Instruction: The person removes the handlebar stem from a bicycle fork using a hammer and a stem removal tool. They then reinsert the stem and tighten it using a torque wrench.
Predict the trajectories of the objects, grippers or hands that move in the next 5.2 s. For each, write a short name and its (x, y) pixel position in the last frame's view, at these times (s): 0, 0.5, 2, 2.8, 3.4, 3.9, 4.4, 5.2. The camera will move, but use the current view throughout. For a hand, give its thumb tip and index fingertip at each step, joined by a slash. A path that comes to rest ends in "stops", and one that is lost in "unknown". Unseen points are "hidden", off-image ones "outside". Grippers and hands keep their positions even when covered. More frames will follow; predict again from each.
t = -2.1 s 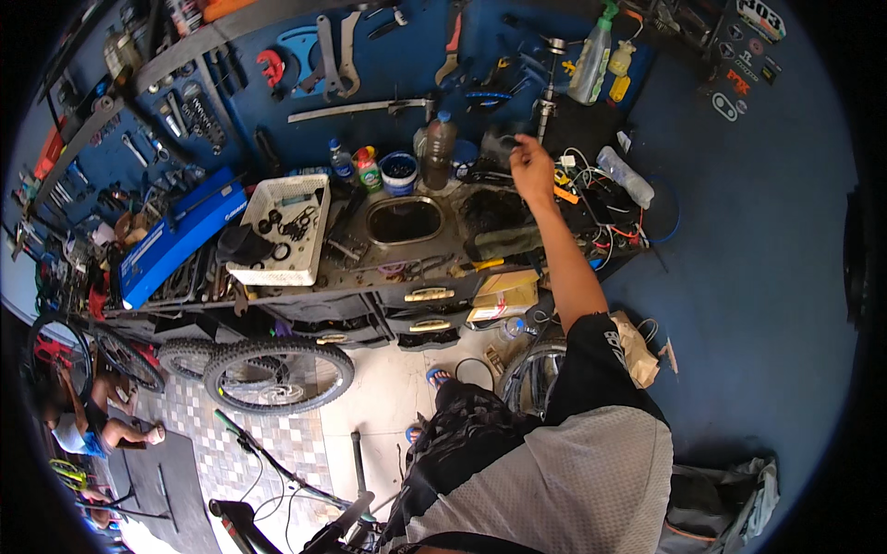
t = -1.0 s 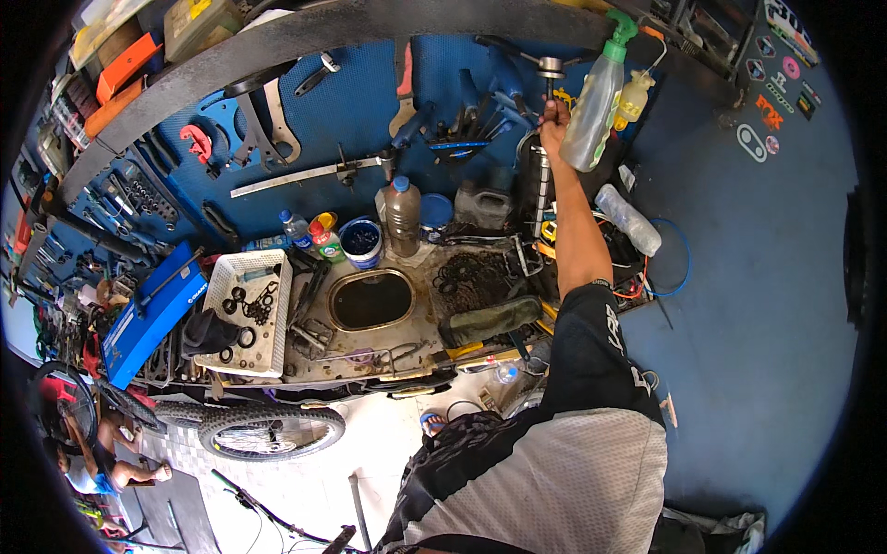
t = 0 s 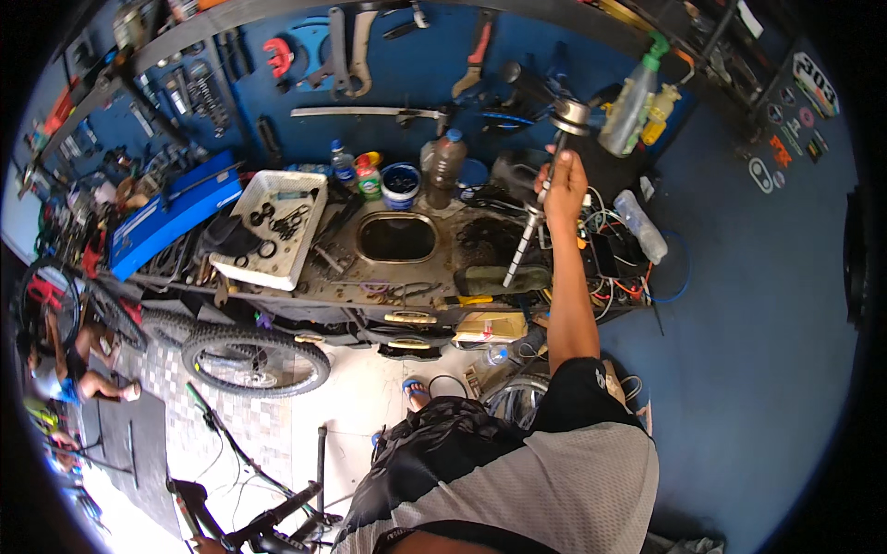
headset press with two black handles: (553, 166) (387, 288) (120, 438) (126, 469) (146, 493) hidden (76, 434) (128, 477)
round steel press plate: (535, 212) (379, 355) hidden (190, 495) (193, 499) (233, 521) (238, 540) (202, 531)
black suspension fork with blue caps: (277, 515) (258, 551) (286, 537) outside outside outside outside outside
left hand: (229, 442)/(228, 451) (198, 535)/(199, 539) (211, 463)/(203, 468) (201, 472)/(195, 476) (202, 476)/(193, 478) (239, 503)/(235, 507) (246, 523)/(241, 525) (213, 532)/(198, 534)
right hand: (564, 151)/(545, 151) (410, 253)/(388, 253) (125, 457)/(88, 446) (127, 486)/(113, 492) (148, 521)/(134, 513) unknown

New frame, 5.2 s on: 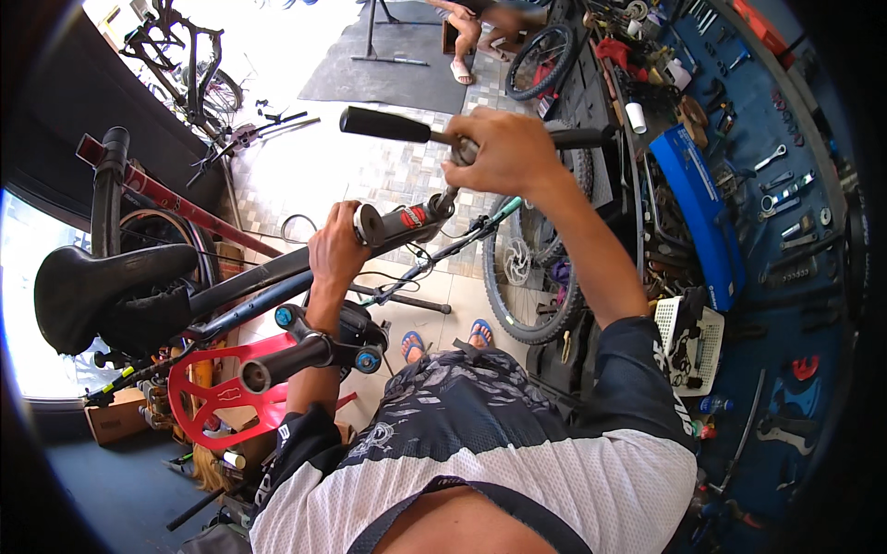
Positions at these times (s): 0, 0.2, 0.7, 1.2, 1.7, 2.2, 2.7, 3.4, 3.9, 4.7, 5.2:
headset press with two black handles: (463, 150) (447, 170) (437, 195) (440, 197) (449, 196) stops
round steel press plate: (367, 224) (369, 221) (373, 224) (346, 222) (328, 219) (344, 225) (348, 273) (367, 310) (361, 305) hidden hidden
black suspension fork with blue caps: (324, 346) (329, 336) (331, 340) (324, 343) (313, 338) (325, 349) (317, 367) (338, 373) (327, 371) (356, 351) (376, 337)
small headset cup ring: hidden hidden hidden hidden hidden hidden (700, 308) (436, 275) hidden hidden hidden
left hand: (364, 232)/(356, 208) (365, 229)/(354, 204) (369, 228)/(356, 202) (356, 234)/(342, 203) (334, 217)/(328, 200) (352, 232)/(340, 204) (379, 259)/(373, 243) (391, 308)/(388, 296) (379, 303)/(376, 298) (393, 283)/(392, 275) (389, 307)/(388, 300)
right hand: (451, 168)/(454, 141) (435, 192)/(444, 170) (418, 204)/(432, 188) (437, 236)/(445, 168) (682, 312)/(698, 309) (659, 342)/(680, 340) (692, 317)/(703, 302) (446, 267)/(439, 269) (405, 258)/(394, 263) (424, 251)/(417, 238) (423, 256)/(418, 240)

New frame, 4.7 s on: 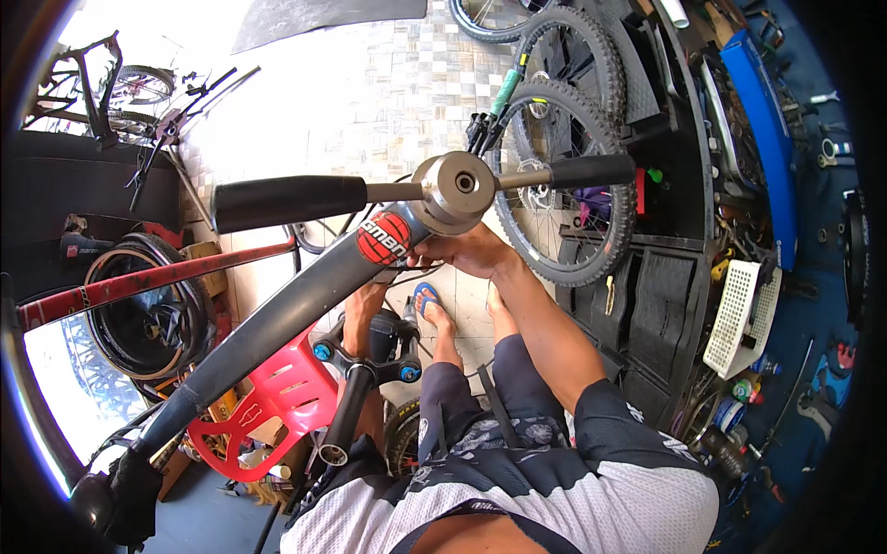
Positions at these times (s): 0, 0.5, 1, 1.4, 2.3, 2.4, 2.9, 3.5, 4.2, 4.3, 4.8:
headset press with two black handles: (456, 190) (456, 190) (456, 190) (456, 190) (456, 190) (456, 190) (458, 188) (447, 193) (443, 196) (443, 194) (484, 193)
black suspension fork with blue caps: (364, 370) (385, 334) (393, 327) (387, 325) (378, 329) (379, 328) (376, 332) (383, 329) (378, 329) (377, 329) (370, 328)
left hand: (387, 269)/(384, 257) (391, 292)/(387, 282) (392, 307)/(387, 298) (389, 319)/(385, 312) (392, 285)/(387, 280) (393, 277)/(388, 272) (411, 259)/(404, 245) (404, 259)/(405, 251) (414, 248)/(411, 236) (414, 243)/(410, 231) (406, 236)/(399, 223)
right hand: (421, 250)/(406, 225) (421, 261)/(409, 232) (409, 262)/(395, 241) (410, 260)/(401, 249) (418, 261)/(407, 236) (418, 262)/(406, 237) (416, 265)/(399, 238) (416, 261)/(421, 227) (498, 264)/(499, 231) (526, 254)/(528, 224) (512, 213)/(531, 130)

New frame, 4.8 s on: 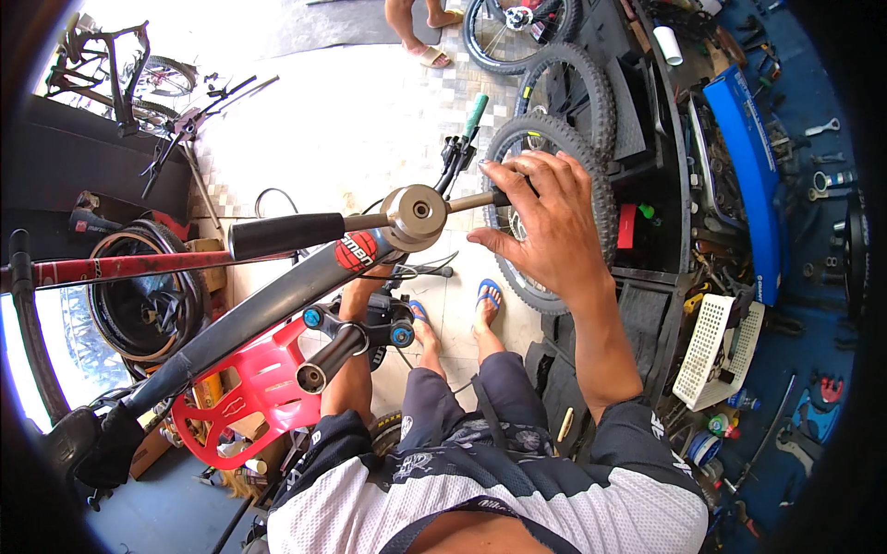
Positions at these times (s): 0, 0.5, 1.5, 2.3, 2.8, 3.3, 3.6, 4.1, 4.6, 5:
left hand: (395, 253)/(390, 240) (401, 258)/(393, 245) (419, 264)/(412, 248) (408, 252)/(397, 239) (410, 249)/(401, 239) (415, 249)/(403, 231) (413, 246)/(399, 232) (413, 248)/(407, 238) (408, 251)/(398, 243) (409, 249)/(398, 230)
right hand: (471, 236)/(492, 165) (488, 240)/(499, 189) (492, 241)/(497, 202) (476, 289)/(487, 236) (488, 268)/(494, 220) (500, 224)/(506, 180) (479, 279)/(496, 225) (476, 302)/(481, 243) (519, 163)/(538, 111) (367, 180)/(310, 155)

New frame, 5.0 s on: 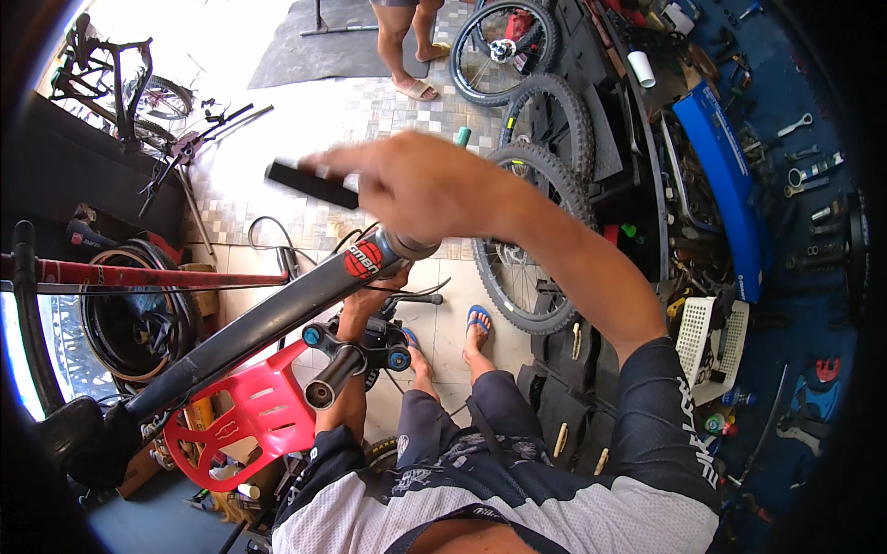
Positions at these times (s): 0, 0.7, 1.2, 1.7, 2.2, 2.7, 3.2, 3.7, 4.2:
left hand: (403, 270)/(393, 253) (397, 273)/(391, 260) (413, 271)/(396, 249) (410, 270)/(398, 249) (410, 271)/(395, 247) (411, 267)/(399, 253) (413, 273)/(400, 254) (388, 254)/(389, 242) (408, 264)/(399, 246)
right hand: (374, 197)/(323, 174) (399, 169)/(383, 147) (498, 204)/(482, 195) (502, 308)/(478, 301) (422, 223)/(365, 159) (505, 216)/(480, 207) (445, 265)/(463, 249) (418, 259)/(422, 183) (408, 253)/(413, 198)

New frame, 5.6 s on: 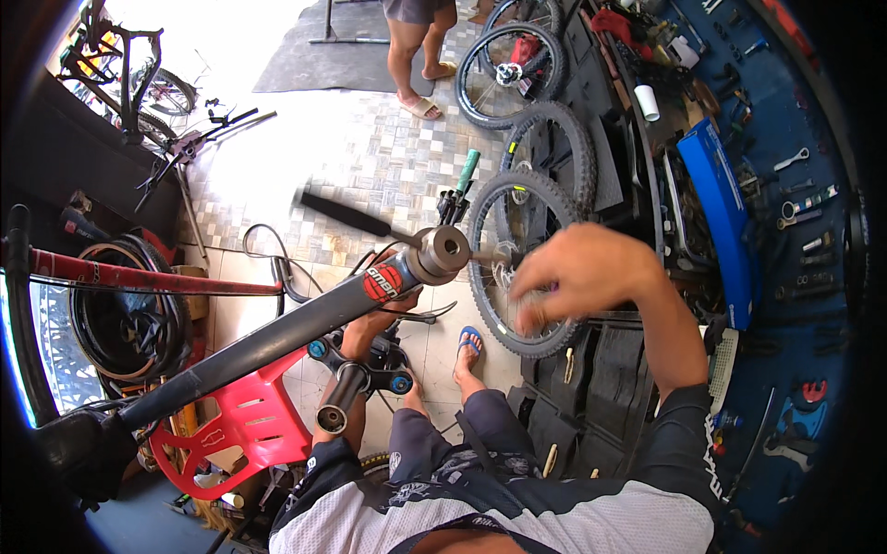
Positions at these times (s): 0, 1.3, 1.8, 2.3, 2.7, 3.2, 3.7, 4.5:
left hand: (412, 293)/(406, 267) (408, 292)/(402, 271) (414, 291)/(406, 267) (418, 293)/(406, 272) (416, 284)/(408, 263) (401, 272)/(402, 263) (405, 289)/(412, 273) (415, 291)/(412, 270)
right hand: (517, 323)/(528, 299) (465, 282)/(459, 228) (473, 284)/(476, 236) (504, 371)/(513, 347) (471, 169)/(429, 152) (459, 290)/(426, 299) (532, 298)/(514, 307) (465, 197)/(433, 197)

